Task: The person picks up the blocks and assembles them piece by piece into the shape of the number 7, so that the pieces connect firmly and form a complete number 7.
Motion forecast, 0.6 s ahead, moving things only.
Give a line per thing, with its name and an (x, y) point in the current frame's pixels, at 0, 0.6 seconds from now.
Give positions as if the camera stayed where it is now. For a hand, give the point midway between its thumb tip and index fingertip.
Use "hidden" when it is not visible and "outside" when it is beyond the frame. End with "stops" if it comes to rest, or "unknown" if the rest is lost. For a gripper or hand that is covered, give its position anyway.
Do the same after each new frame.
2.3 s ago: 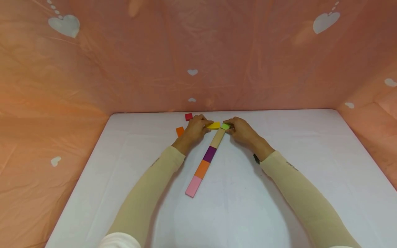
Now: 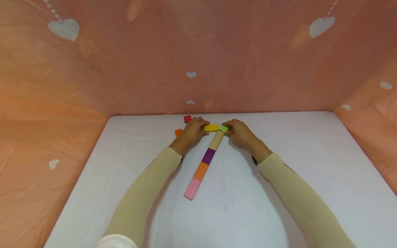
left hand: (207, 128) (187, 134)

